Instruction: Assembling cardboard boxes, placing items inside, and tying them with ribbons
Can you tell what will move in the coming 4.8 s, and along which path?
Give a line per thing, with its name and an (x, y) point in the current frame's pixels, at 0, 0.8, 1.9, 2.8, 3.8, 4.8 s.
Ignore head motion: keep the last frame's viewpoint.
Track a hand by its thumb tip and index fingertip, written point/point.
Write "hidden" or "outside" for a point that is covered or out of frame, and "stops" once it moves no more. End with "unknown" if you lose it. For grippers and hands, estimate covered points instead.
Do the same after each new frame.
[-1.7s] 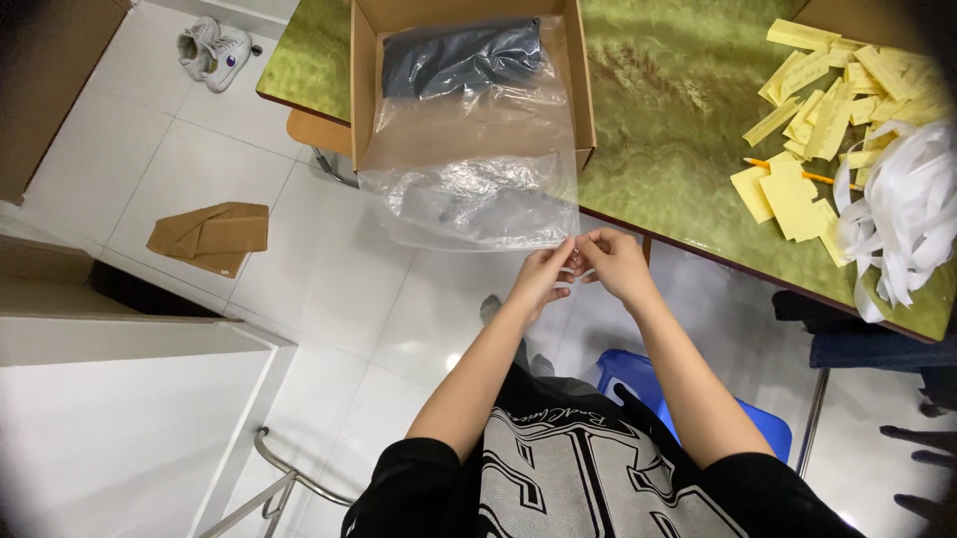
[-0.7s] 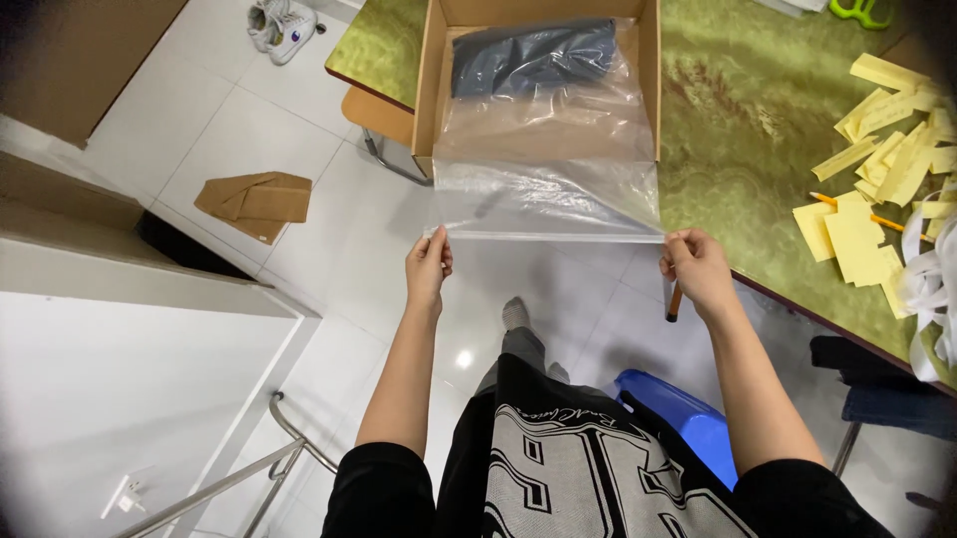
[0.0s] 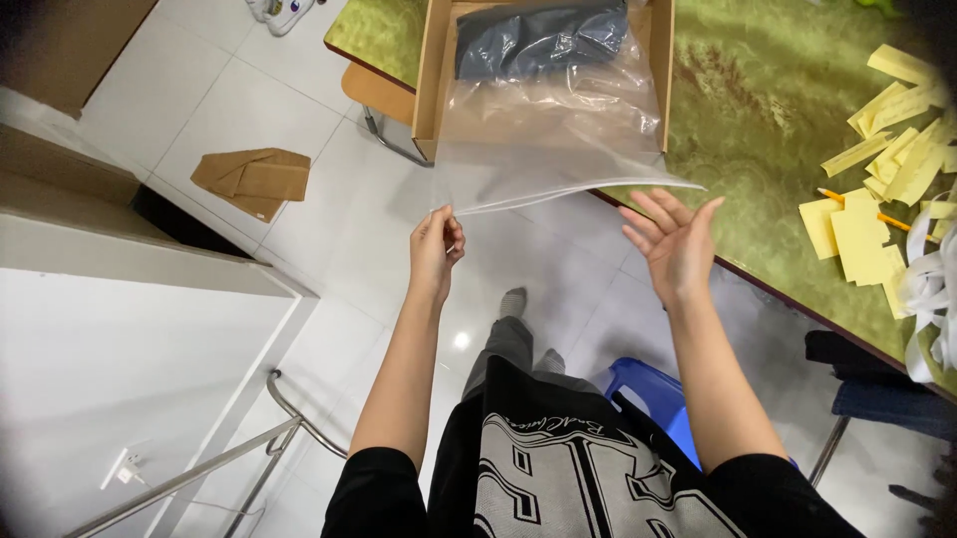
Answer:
clear plastic zip bag: (550, 112) (552, 114) (553, 114) (560, 87) (591, 119) (591, 144)
black drawstring shorts: (540, 40) (540, 40) (540, 40) (540, 40) (540, 40) (537, 21)
left hand: (451, 205)/(454, 226) (447, 197)/(443, 219) (449, 191)/(449, 178) (451, 119)/(446, 121) (469, 83)/(448, 74) (427, 13)/(428, 25)
right hand: (724, 199)/(652, 195) (519, 193)/(500, 212) (508, 208)/(498, 208) (526, 165)/(527, 126) (537, 86)/(553, 75) outside/(526, 11)

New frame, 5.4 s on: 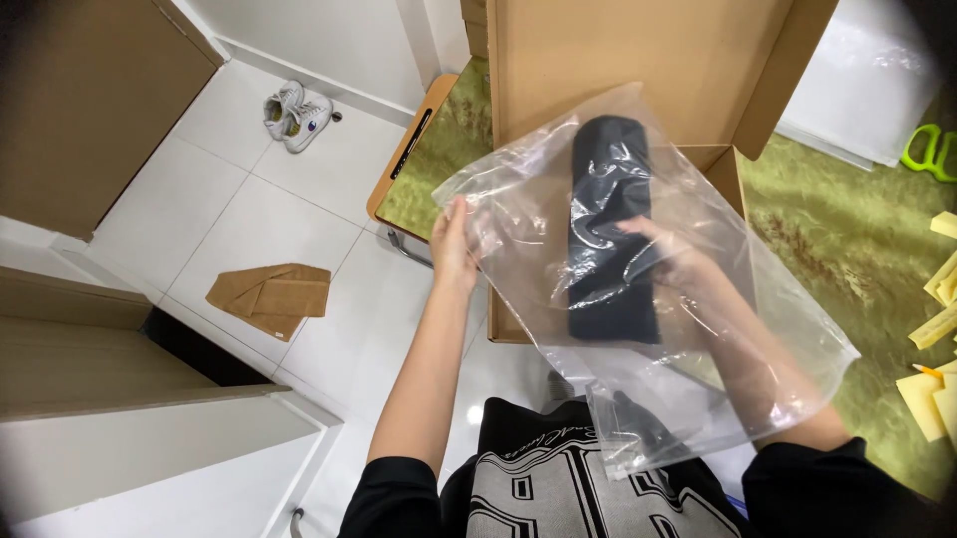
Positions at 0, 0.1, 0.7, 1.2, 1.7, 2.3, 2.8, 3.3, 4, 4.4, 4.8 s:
clear plastic zip bag: (643, 284) (618, 277) (554, 271) (572, 251) (582, 258) stops
black drawstring shorts: (612, 232) (622, 259) (734, 362) (845, 388) (746, 410) (741, 532) (663, 534) outside outside outside outside
left hand: (460, 195)/(459, 200) (444, 203)/(447, 209) (390, 248)/(392, 250) (412, 263)/(414, 262) (509, 309)/(458, 290) (669, 500)/(637, 430) (550, 506)/(533, 486) outside outside outside/(536, 525) outside
right hand: (623, 217)/(616, 230) (625, 244)/(617, 257) (733, 347)/(702, 313) (837, 384)/(875, 375) (762, 429)/(768, 400) (815, 499)/(727, 435) (732, 526)/(710, 460) (779, 495)/(689, 464) (707, 467)/(673, 455) outside/(721, 457) (684, 470)/(668, 467)

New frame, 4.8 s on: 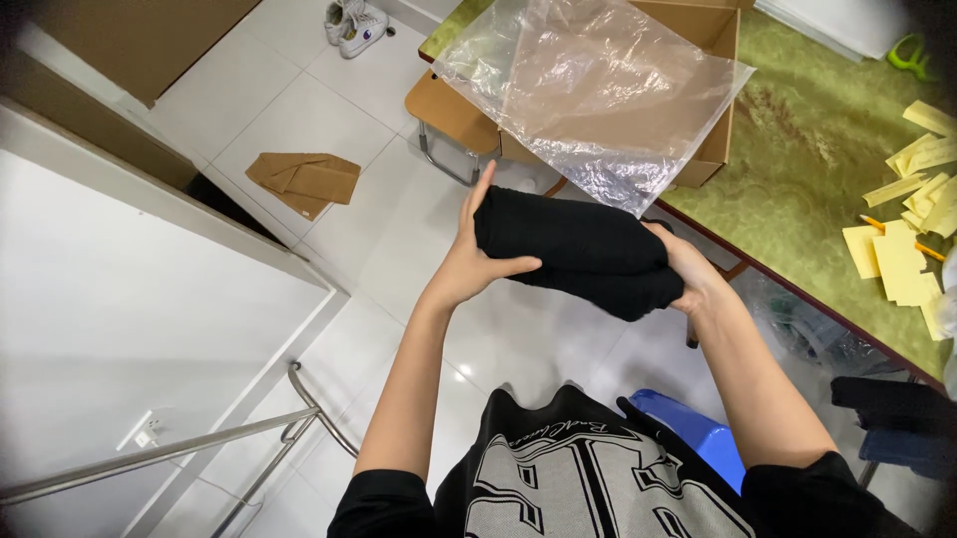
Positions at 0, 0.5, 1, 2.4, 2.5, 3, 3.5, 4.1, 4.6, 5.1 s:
black drawstring shorts: (576, 247) (598, 259) (584, 261) (611, 265) (613, 272) (723, 300) outside outside outside outside
left hand: (544, 262)/(492, 158) (537, 217)/(509, 230) (553, 247)/(526, 181) (581, 216)/(589, 206) (596, 209)/(601, 208) (777, 333)/(743, 262) outside outside unknown
right hand: (638, 223)/(627, 239) (629, 249)/(672, 164) (665, 209)/(642, 198) (658, 249)/(735, 149) (652, 240)/(676, 191) (768, 273)/(792, 248) outside outside unknown

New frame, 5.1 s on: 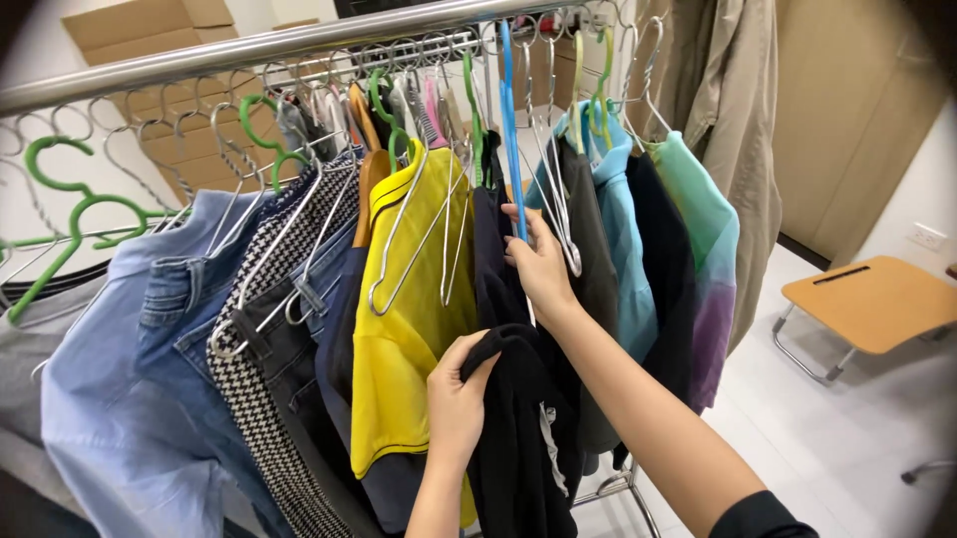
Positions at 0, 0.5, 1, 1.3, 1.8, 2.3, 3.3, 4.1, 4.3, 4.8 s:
black drawstring shorts: (523, 430) (550, 449) (585, 466) (592, 479) (555, 499) (524, 505) (576, 534) (627, 524) (626, 521) (644, 508)
blue plastic hanger: (513, 142) (580, 284) (615, 355) (634, 386) (673, 372) (598, 382) (594, 450) (592, 439) (592, 441) (600, 421)
left hand: (499, 348)/(503, 333) (539, 353)/(543, 342) (566, 373)/(569, 364) (598, 396)/(602, 387) (507, 413)/(512, 393) (487, 419)/(496, 413) (460, 464)/(461, 462) (525, 476)/(494, 411) (534, 445)/(528, 439) (532, 424)/(530, 418)
right hand: (512, 248)/(503, 206) (617, 405)/(603, 385) (685, 473)/(661, 450) (728, 423)/(705, 380) (772, 365)/(749, 375) (657, 392)/(656, 408) (589, 420)/(608, 431) (580, 412)/(573, 405) (588, 424)/(571, 401) (747, 444)/(714, 446)

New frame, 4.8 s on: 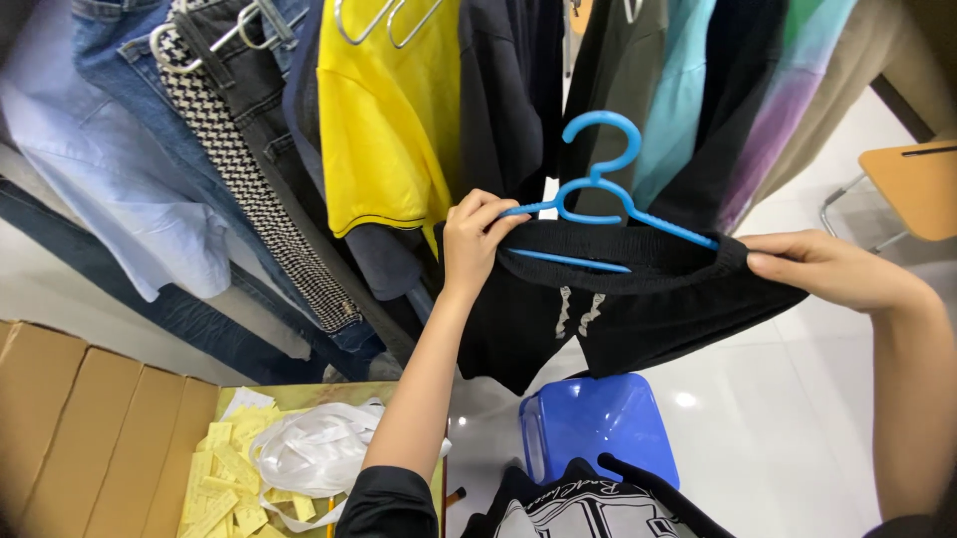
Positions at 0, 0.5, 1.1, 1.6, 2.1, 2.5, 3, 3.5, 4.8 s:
black drawstring shorts: (616, 306) (668, 335) (678, 322) (646, 264) (608, 229) (548, 188) (528, 86) (539, 104) hidden
blue plastic hanger: (595, 221) (627, 209) (628, 165) (640, 89) (609, 50) outside outside outside hidden
left hand: (523, 214)/(521, 208) (563, 190)/(564, 188) (525, 140)/(532, 122) (522, 75)/(502, 6) (485, 39)/(491, 3) (514, 55)/(506, 9) (506, 64)/(491, 15) (522, 186)/(513, 158) outside
right hand: (747, 265)/(710, 266) (775, 317)/(708, 264) (748, 299)/(687, 238) (685, 274)/(654, 204) (609, 247)/(603, 180) (529, 86)/(538, 14) outside (542, 114)/(550, 69) outside

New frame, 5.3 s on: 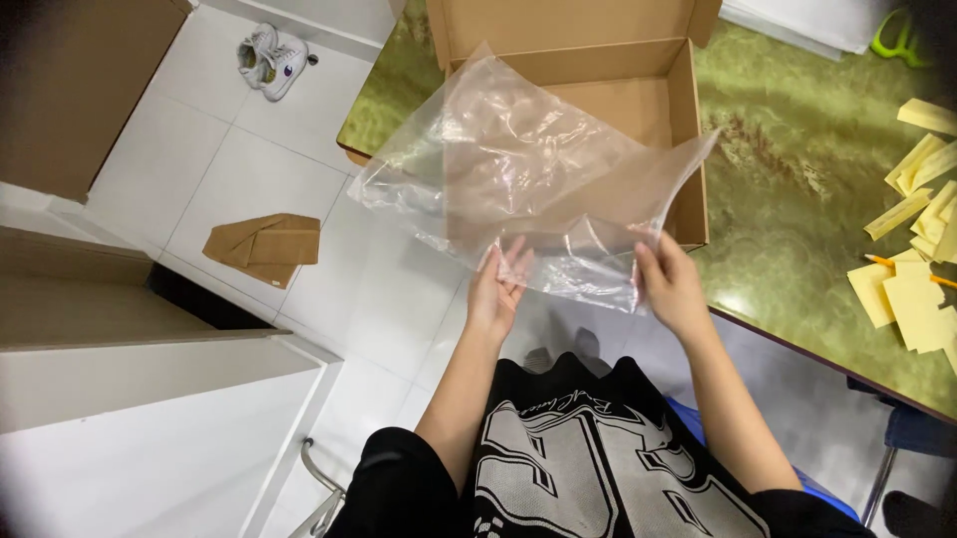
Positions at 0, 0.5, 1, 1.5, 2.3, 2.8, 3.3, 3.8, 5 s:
clear plastic zip bag: (531, 187) (584, 193) (585, 188) (584, 216) (588, 201) (579, 174) (568, 187) (564, 200) (568, 198)
left hand: (497, 246)/(502, 242) (451, 261)/(441, 247) (425, 237)/(430, 232) (451, 327)/(444, 324) (440, 135)/(443, 142) (384, 87)/(394, 102) (393, 107)/(396, 92) (421, 222)/(421, 230) (695, 318)/(695, 268)
right hand: (640, 249)/(630, 227) (722, 253)/(713, 237) (735, 184)/(725, 171) (723, 223)/(728, 207) (740, 104)/(728, 115) (734, 94)/(742, 77) (419, 100)/(420, 100) (447, 76)/(441, 56) (712, 264)/(707, 270)

